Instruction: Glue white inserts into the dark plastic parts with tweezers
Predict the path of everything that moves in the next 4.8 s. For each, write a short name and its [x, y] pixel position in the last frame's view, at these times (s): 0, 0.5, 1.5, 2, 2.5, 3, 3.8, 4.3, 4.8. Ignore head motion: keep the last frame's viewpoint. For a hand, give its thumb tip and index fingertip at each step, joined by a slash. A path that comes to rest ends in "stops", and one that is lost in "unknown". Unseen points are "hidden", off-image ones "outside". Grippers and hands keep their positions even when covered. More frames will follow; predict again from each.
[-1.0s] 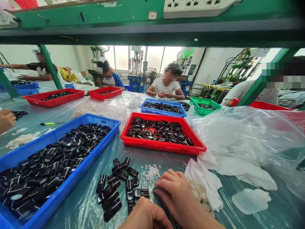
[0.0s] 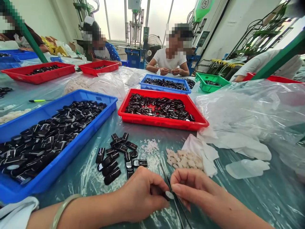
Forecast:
dark plastic part: [165, 195] [165, 194] [163, 195] [165, 190] [82, 137] hidden hidden hidden hidden
dark plastic part: [130, 174] [130, 174] [130, 174] [130, 174] [130, 174] [130, 174] [150, 179] [164, 183] [165, 184]
metal tweezers: [173, 193] [173, 193] [173, 193] [173, 193] [173, 193] [173, 193] [173, 193] [173, 193] [181, 180]
left hand: [168, 206]/[171, 201] [168, 207]/[171, 205] [168, 205]/[171, 204] [167, 201]/[171, 194] [84, 138]/[88, 134] [113, 153]/[112, 145] [141, 172]/[147, 159] [175, 205]/[170, 174] [171, 198]/[169, 171]
right hand: [171, 182]/[178, 195] [166, 191]/[172, 197] [162, 193]/[172, 196] [166, 182]/[172, 193] unknown

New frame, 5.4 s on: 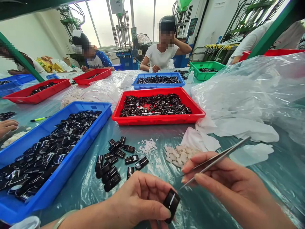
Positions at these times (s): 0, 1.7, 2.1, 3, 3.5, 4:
dark plastic part: [171, 204] [172, 210] [170, 208] [171, 201] stops
metal tweezers: [215, 162] [223, 166] [217, 183] [189, 168] stops
small white insert: hidden [176, 186] [172, 192] hidden hidden hidden
left hand: [172, 215]/[178, 199] [174, 223]/[181, 209] [168, 224]/[174, 199] [173, 227]/[174, 191] [174, 228]/[173, 193] [176, 227]/[175, 194]
right hand: [192, 169]/[188, 161] [191, 169]/[190, 170] [190, 186]/[189, 182] [180, 172]/[182, 169] [177, 174]/[178, 171] [176, 174]/[178, 172]

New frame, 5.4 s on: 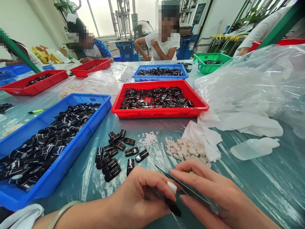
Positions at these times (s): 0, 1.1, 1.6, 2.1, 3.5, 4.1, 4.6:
dark plastic part: [172, 205] [168, 195] [170, 197] [173, 197] [176, 206] stops
metal tweezers: [186, 188] [176, 187] stops
translucent glue bottle: [254, 148] [254, 148] [254, 148] [253, 149] [189, 192] [194, 197] [190, 197]
small white insert: [172, 188] [173, 194] [175, 195] [177, 195] [182, 202] [181, 204] hidden
left hand: [174, 210]/[182, 209] [174, 205]/[175, 198] [177, 212]/[174, 201] [180, 212]/[173, 197] [179, 227]/[175, 205] [179, 227]/[177, 208] outside/[176, 209]

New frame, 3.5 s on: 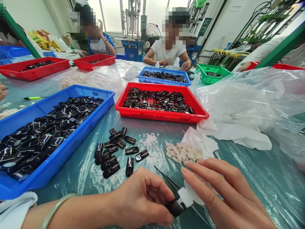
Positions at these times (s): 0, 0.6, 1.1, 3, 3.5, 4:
dark plastic part: [175, 207] [175, 208] [175, 209] [172, 198] [169, 202] [171, 205]
translucent glue bottle: [194, 193] [199, 198] [198, 198] [246, 166] [244, 166] hidden
small white insert: [182, 203] [181, 205] hidden hidden [172, 203] [174, 205]
left hand: [178, 226]/[174, 206] [178, 226]/[175, 208] [179, 228]/[175, 209] [175, 213]/[179, 202] [169, 211]/[178, 205] [174, 221]/[178, 210]
right hand: [204, 198]/[182, 174] [211, 206]/[188, 180] [215, 200]/[185, 181] [230, 159]/[226, 157] unknown

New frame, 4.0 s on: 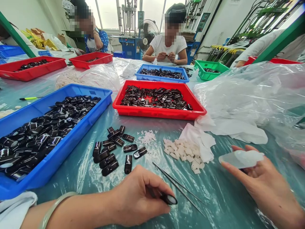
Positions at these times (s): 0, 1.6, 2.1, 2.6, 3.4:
dark plastic part: [169, 199] [172, 215] [170, 206] [167, 199] [167, 199]
translucent glue bottle: hidden [209, 200] [250, 163] [248, 164] [248, 164]
small white insert: [172, 199] hidden [172, 207] [169, 201] [171, 199]
left hand: [171, 215]/[175, 204] outside/[181, 223] [174, 223]/[176, 212] [168, 211]/[174, 205] [169, 209]/[173, 206]

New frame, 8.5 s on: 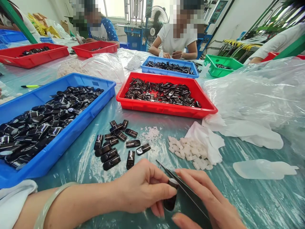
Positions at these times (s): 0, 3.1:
dark plastic part: [131, 160] [148, 166]
left hand: [178, 192]/[169, 205] [146, 172]/[151, 161]
right hand: [180, 204]/[177, 174] [184, 189]/[179, 178]

